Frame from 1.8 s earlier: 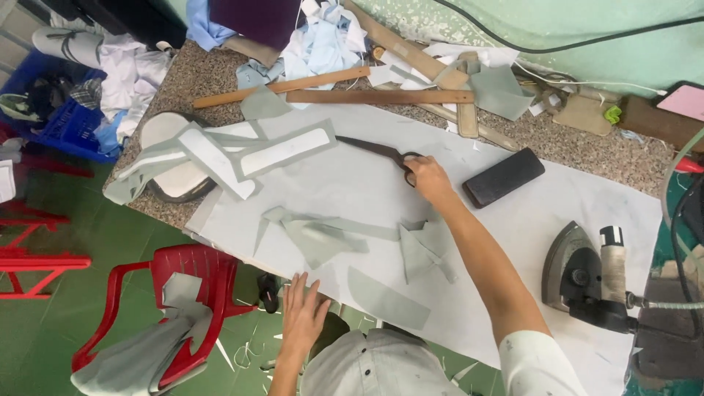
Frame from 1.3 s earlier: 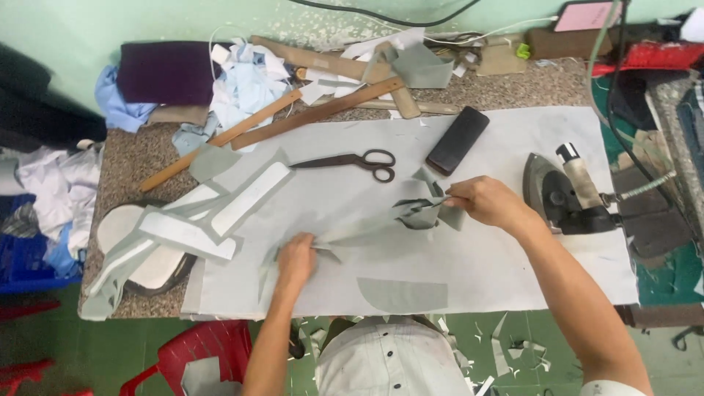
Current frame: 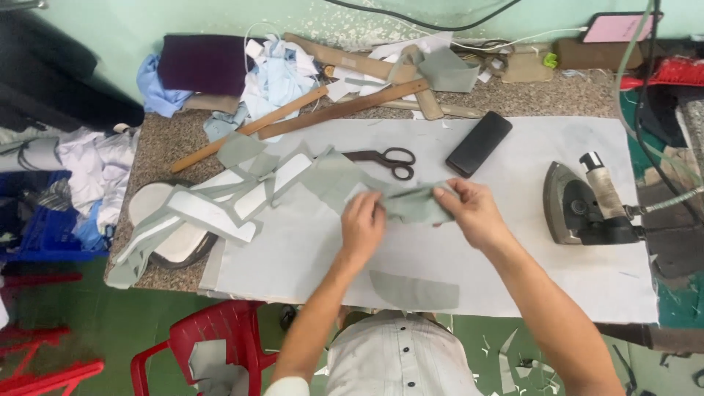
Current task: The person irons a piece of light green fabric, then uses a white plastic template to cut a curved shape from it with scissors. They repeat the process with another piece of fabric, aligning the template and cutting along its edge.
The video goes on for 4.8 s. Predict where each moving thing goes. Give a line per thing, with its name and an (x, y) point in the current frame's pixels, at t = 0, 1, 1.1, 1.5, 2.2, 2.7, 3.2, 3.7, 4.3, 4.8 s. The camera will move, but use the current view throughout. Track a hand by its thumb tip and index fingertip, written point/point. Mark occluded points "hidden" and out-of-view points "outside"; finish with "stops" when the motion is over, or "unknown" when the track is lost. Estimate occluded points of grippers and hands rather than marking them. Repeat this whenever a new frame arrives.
large black tailor's scissors: (380, 157) (380, 157) (380, 157) (380, 157) (380, 157) (380, 157) (380, 157) (380, 157) (435, 184) (424, 277)
main light green fabric piece: (401, 204) (394, 236) (397, 238) (417, 230) (372, 206) (374, 217) (368, 219) (361, 220) stops
left hand: (378, 204)/(381, 195) (353, 237)/(348, 236) (364, 228)/(363, 221) (373, 225)/(372, 214) (294, 185)/(296, 183) (328, 199)/(331, 183) (333, 244)/(318, 241) (330, 247)/(312, 235) (333, 249)/(308, 236) (371, 256)/(356, 234)
right hand: (434, 194)/(432, 193) (456, 248)/(455, 244) (456, 249)/(455, 244) (481, 235)/(483, 240) (486, 241)/(486, 229) (536, 218)/(530, 213) (459, 235)/(471, 215) (418, 185)/(413, 176) (440, 226)/(449, 197) (435, 300)/(419, 316)

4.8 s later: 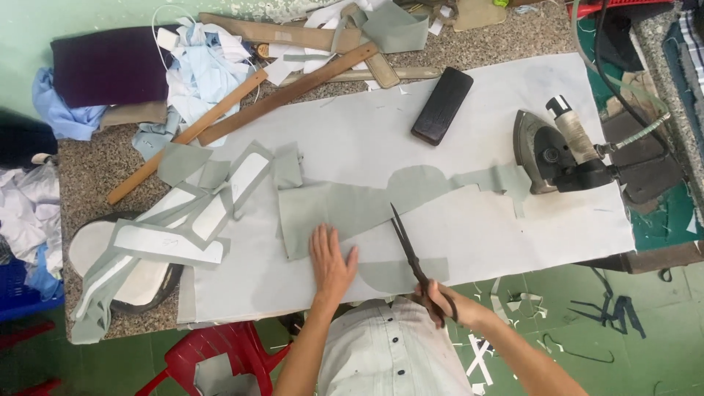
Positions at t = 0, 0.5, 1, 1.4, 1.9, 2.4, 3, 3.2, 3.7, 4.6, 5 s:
large black tailor's scissors: (414, 262) (412, 251) (511, 240) (474, 191) (433, 190) (435, 190) (473, 224) (447, 262) (427, 289) (360, 272) (362, 276)
main light green fabric piece: (333, 212) (332, 213) (329, 216) (329, 216) (329, 216) (336, 212) (427, 183) (432, 182) (403, 199) stops
curved green fabric cutout: (398, 275) (398, 275) (398, 275) (408, 273) (184, 179) hidden hidden hidden hidden hidden hidden
long green fabric offcut: hidden hidden (443, 187) (424, 245) (213, 202) (208, 202) stops
left hand: (355, 247)/(334, 229) (354, 247)/(330, 226) (450, 226)/(449, 202) (391, 275)/(384, 276) (186, 201)/(184, 201) (347, 235)/(342, 236) (403, 229)/(394, 217) (369, 220)/(367, 216) (340, 242)/(344, 216) (344, 232)/(348, 229) (343, 231)/(345, 224)
right hand: (429, 282)/(415, 298) (423, 270)/(417, 294) (509, 276)/(487, 273) (466, 223)/(475, 220) (434, 223)/(450, 202) (434, 224)/(450, 209) (467, 269)/(470, 254) (455, 300)/(453, 290) (441, 321)/(446, 332) (355, 296)/(350, 305) (353, 301)/(354, 313)

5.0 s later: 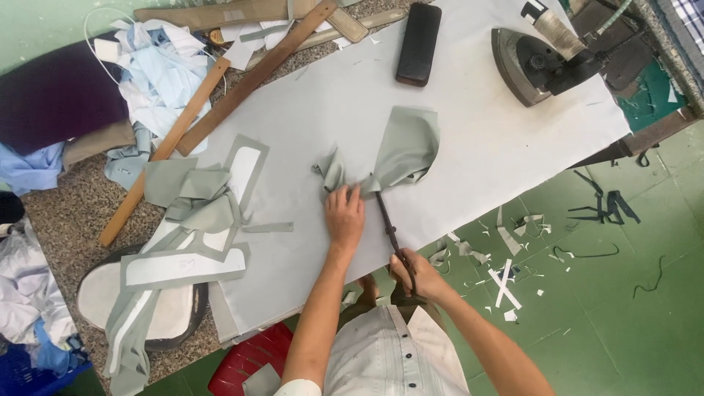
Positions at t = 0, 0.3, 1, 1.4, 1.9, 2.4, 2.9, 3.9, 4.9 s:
large black tailor's scissors: (392, 231) (432, 247) (469, 67) (474, 64) stops
main light green fabric piece: (407, 148) (407, 151) (405, 141) (397, 144) (483, 168) (401, 128) (391, 154) (413, 143) (413, 143)
small green fabric offcut: (333, 174) (330, 177) (233, 131) stops
green cuff piece with white template strip: (185, 266) (185, 266) (185, 266) (185, 266) (185, 266) (185, 266) (185, 266) (185, 266) (299, 242)
left hand: (357, 196)/(357, 187) (329, 190)/(334, 183) (434, 160)/(420, 154) (426, 165)/(422, 168) (487, 169)/(480, 175) (339, 142)/(342, 134) (343, 220)/(347, 208) (384, 187)/(362, 172) (317, 233)/(312, 239)
right hand: (391, 256)/(394, 269) (444, 279)/(434, 279) (482, 107)/(479, 86) (562, 35)/(555, 15) (475, 176)/(452, 157) (462, 78)/(455, 80) (444, 153)/(435, 151) (448, 170)/(446, 155) (409, 205)/(382, 177)

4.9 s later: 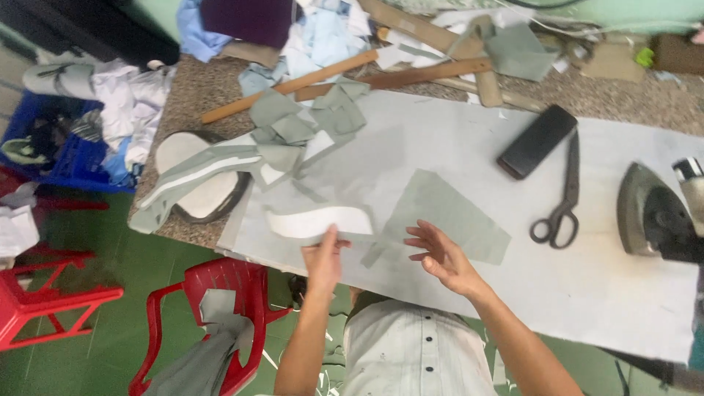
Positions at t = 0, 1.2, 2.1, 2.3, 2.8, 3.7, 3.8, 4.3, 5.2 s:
green cuff piece with white template strip: (319, 221) (447, 231) (446, 232) (442, 231) (447, 231) (453, 219) (448, 224) stops
left hand: (337, 225)/(330, 227) (448, 271)/(442, 241) (403, 206)/(399, 199) (393, 204)/(390, 200) (413, 208)/(414, 196) (413, 201)/(407, 200) (409, 206)/(403, 205) (409, 208)/(401, 209) (402, 200)/(396, 199)
right hand: (419, 260)/(417, 223) (489, 280)/(505, 269) (493, 259)/(502, 247) (499, 245)/(507, 240) (503, 243)/(507, 244) (517, 238)/(519, 238) (512, 243)/(513, 242) (520, 245)/(528, 240) (490, 266)/(499, 251)

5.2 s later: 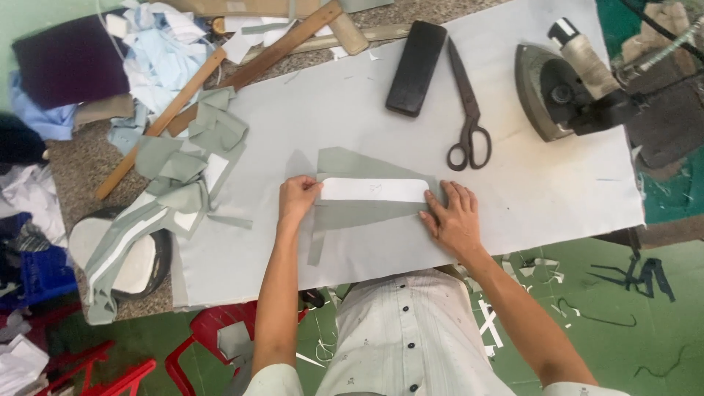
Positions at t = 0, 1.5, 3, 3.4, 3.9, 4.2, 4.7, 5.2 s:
left hand: (319, 185)/(315, 186) (422, 214)/(420, 192) (418, 219)/(422, 196) (419, 220)/(420, 197) (402, 225)/(394, 198) (396, 226)/(379, 196) (395, 224)/(372, 194) (394, 224)/(367, 194)
right hand: (421, 213)/(426, 193) (423, 199)/(434, 176) (422, 223)/(426, 194) (427, 216)/(429, 200) (422, 220)/(427, 195) (413, 236)/(409, 214) stops

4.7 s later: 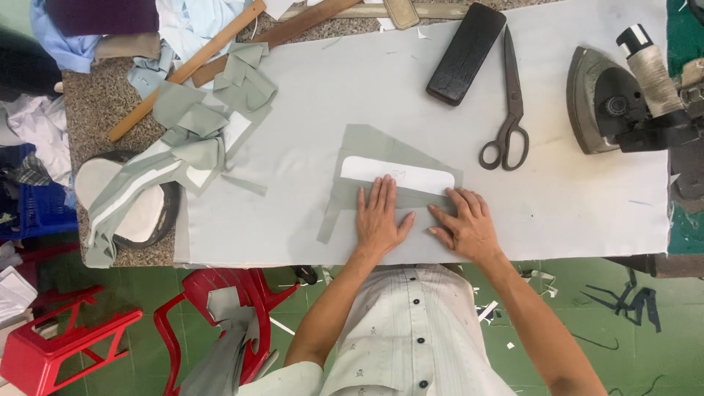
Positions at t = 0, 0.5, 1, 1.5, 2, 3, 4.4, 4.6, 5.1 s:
main light green fabric piece: (383, 150) (383, 150) (383, 150) (383, 150) (383, 150) (383, 150) (383, 150) (392, 197) (352, 135)
small green fabric offcut: (245, 78) (245, 78) (245, 78) (245, 78) (245, 78) (273, 57) (302, 74) stops
green cuff piece with white template strip: (397, 175) (396, 176) (397, 175) (398, 175) (395, 173) (370, 170) (411, 176) (406, 177) (360, 88)
folded green fabric scrap with thin tail: outside outside outside outside outside outside (603, 170) (553, 169) (528, 172)
left hand: (414, 214)/(395, 180) (413, 214)/(391, 179) (412, 213)/(393, 181) (411, 212)/(396, 183) (330, 187)/(317, 174) (325, 90)/(323, 96) (396, 182)/(388, 155) (396, 183)/(388, 159) (337, 84)/(343, 82)
right hand: (430, 229)/(430, 206) (431, 229)/(429, 206) (430, 229)/(429, 205) (434, 226)/(433, 204) (429, 205)/(429, 191) (362, 131)/(357, 118) (670, 151)/(673, 149) (600, 147)/(605, 143) (574, 159)/(572, 160)

